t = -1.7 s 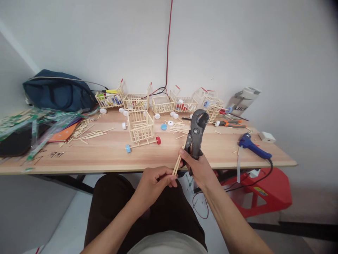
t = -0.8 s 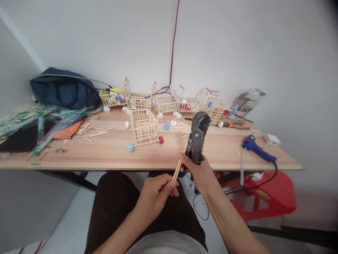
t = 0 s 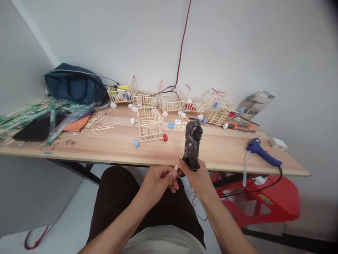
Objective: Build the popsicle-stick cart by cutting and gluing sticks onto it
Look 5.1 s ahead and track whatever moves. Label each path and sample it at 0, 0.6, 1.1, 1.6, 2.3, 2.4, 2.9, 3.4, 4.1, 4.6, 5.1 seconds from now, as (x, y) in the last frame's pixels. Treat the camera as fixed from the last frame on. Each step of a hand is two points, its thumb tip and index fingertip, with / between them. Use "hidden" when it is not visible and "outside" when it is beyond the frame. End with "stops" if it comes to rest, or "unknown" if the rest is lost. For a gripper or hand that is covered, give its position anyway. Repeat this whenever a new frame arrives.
black cutting pliers: (192, 150) (200, 148) (196, 149) (207, 156) (199, 174) (199, 173) (199, 173) (200, 173) (203, 171) (215, 173) (229, 188)
thin wooden stick: (176, 168) (179, 171) (180, 166) (172, 153) (177, 157) (179, 159) (179, 158) (181, 158) (187, 157) (203, 158) (220, 171)
thin wooden stick: (177, 169) (180, 172) (181, 166) (174, 153) (178, 158) (180, 159) (180, 158) (182, 158) (188, 157) (204, 158) (220, 171)
left hand: (182, 171)/(180, 181) (181, 184)/(183, 184) (184, 169)/(181, 182) (173, 160)/(172, 173) (171, 164)/(169, 175) (172, 166)/(170, 173) (164, 168)/(169, 173) (169, 168)/(172, 174) (176, 165)/(177, 169) (194, 166)/(193, 168) (212, 178)/(209, 179)
right hand: (176, 159)/(180, 168) (182, 156)/(185, 166) (179, 158)/(185, 167) (204, 165)/(200, 174) (206, 178)/(194, 184) (205, 177)/(194, 186) (203, 178)/(193, 181) (203, 178)/(198, 186) (205, 175)/(210, 196) (216, 179)/(224, 198) (232, 194)/(232, 215)

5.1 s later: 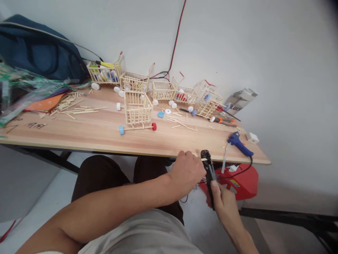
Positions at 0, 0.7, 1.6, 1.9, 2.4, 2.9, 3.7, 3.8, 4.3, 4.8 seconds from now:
black cutting pliers: (210, 175) (208, 174) (211, 175) (218, 154) (202, 157) (211, 138) (211, 133) (211, 133) (199, 135) (195, 134)
thin wooden stick: (203, 159) (202, 159) (202, 161) (184, 139) (178, 140) (184, 156) (186, 153) (186, 152) (178, 154) (174, 150)
thin wooden stick: (204, 160) (202, 160) (204, 161) (186, 139) (180, 141) (186, 158) (188, 154) (187, 153) (180, 154) (176, 151)
left hand: (196, 166)/(193, 167) (195, 166)/(192, 166) (192, 163)/(191, 165) (181, 144)/(178, 151) (178, 145)/(175, 150) (197, 161)/(191, 163) (187, 167)/(185, 170) (186, 165)/(184, 168) (185, 156)/(181, 157) (181, 155)/(176, 164)
right hand: (212, 180)/(210, 198) (205, 177)/(206, 194) (207, 182)/(210, 199) (217, 155)/(211, 171) (207, 159)/(192, 172) (193, 148)/(193, 156) (191, 141)/(192, 146) (190, 141)/(191, 146) (181, 145)/(186, 154) (180, 146)/(183, 154)

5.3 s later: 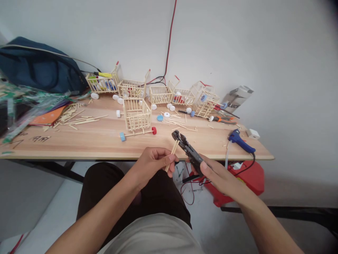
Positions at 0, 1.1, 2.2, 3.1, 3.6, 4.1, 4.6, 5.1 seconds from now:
thin wooden stick: (172, 153) (171, 154) (174, 154) (177, 153) (177, 152) (180, 151) (179, 146) (174, 149)
thin wooden stick: (173, 154) (172, 156) (175, 154) (179, 153) (178, 153) (182, 152) (184, 151) (180, 156)
left hand: (179, 156)/(177, 165) (179, 157)/(179, 162) (182, 159)/(177, 169) (182, 160)/(181, 166) (177, 159)/(176, 170) (180, 156)/(179, 168) (181, 152)/(182, 160) (185, 155)/(181, 164)
right hand: (197, 163)/(186, 158) (196, 162)/(192, 169) (195, 167)/(200, 174) (200, 168)/(199, 175) (198, 168)/(196, 173) (199, 165)/(203, 177) (200, 165)/(205, 170) (196, 172)/(202, 165)

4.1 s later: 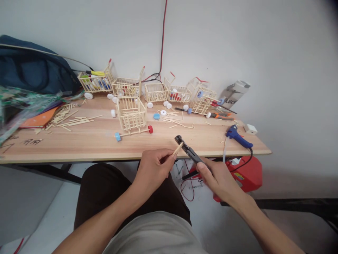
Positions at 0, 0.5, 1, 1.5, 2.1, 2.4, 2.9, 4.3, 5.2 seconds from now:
black cutting pliers: (193, 155) (197, 153) (193, 158) (193, 158) (192, 158) (192, 159) (192, 159) (204, 134) (202, 126)
thin wooden stick: (176, 150) (175, 144) (170, 148) (166, 150) (165, 150) (165, 151) (166, 151) (165, 147) (160, 138)
thin wooden stick: (178, 150) (180, 150) (175, 155) (177, 151) (177, 150) (177, 151) (174, 155) (170, 152) (163, 135)
left hand: (176, 154)/(176, 166) (177, 150)/(179, 159) (180, 153)/(177, 163) (180, 153)/(180, 157) (180, 153)/(180, 155) (180, 152)/(180, 156) (179, 153)/(170, 166) (172, 147)/(177, 158) (164, 140)/(159, 152)
right hand: (196, 163)/(201, 175) (196, 163)/(202, 167) (193, 170)/(199, 163) (196, 169)/(193, 173) (196, 170)/(197, 175) (193, 169)/(201, 176) (192, 171)/(194, 161) (200, 138)/(208, 141) (166, 137)/(162, 134)

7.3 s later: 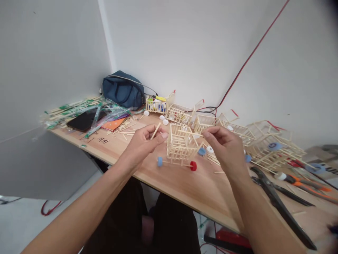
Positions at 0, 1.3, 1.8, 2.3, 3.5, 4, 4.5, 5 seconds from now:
thin wooden stick: (156, 131) (163, 135) stops
left hand: (171, 133)/(167, 135) (176, 137)/(175, 137) (176, 137)/(175, 137) (176, 137)/(175, 138) (177, 134)/(176, 135) stops
right hand: (204, 132)/(204, 135) (204, 137)/(201, 141) (203, 141)/(202, 144) (204, 141)/(203, 145) (205, 140)/(203, 144) stops

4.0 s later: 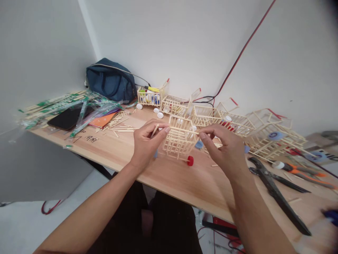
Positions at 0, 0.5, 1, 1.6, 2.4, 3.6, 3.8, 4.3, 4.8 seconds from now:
thin wooden stick: (184, 131) (181, 129) (183, 128) (182, 130) (209, 143) (174, 135) (170, 135) (172, 135) (197, 135)
left hand: (170, 129)/(170, 129) (167, 128)/(168, 127) (168, 129)/(169, 127) (167, 130)/(169, 129) (168, 133)/(169, 133) (170, 135)/(169, 138) stops
right hand: (201, 134)/(199, 137) (201, 133)/(197, 137) (202, 132)/(197, 136) (200, 133)/(196, 137) (216, 147)/(215, 150) (177, 140)/(174, 139) (173, 138)/(172, 140) (175, 138)/(174, 140) (206, 138)/(200, 132)

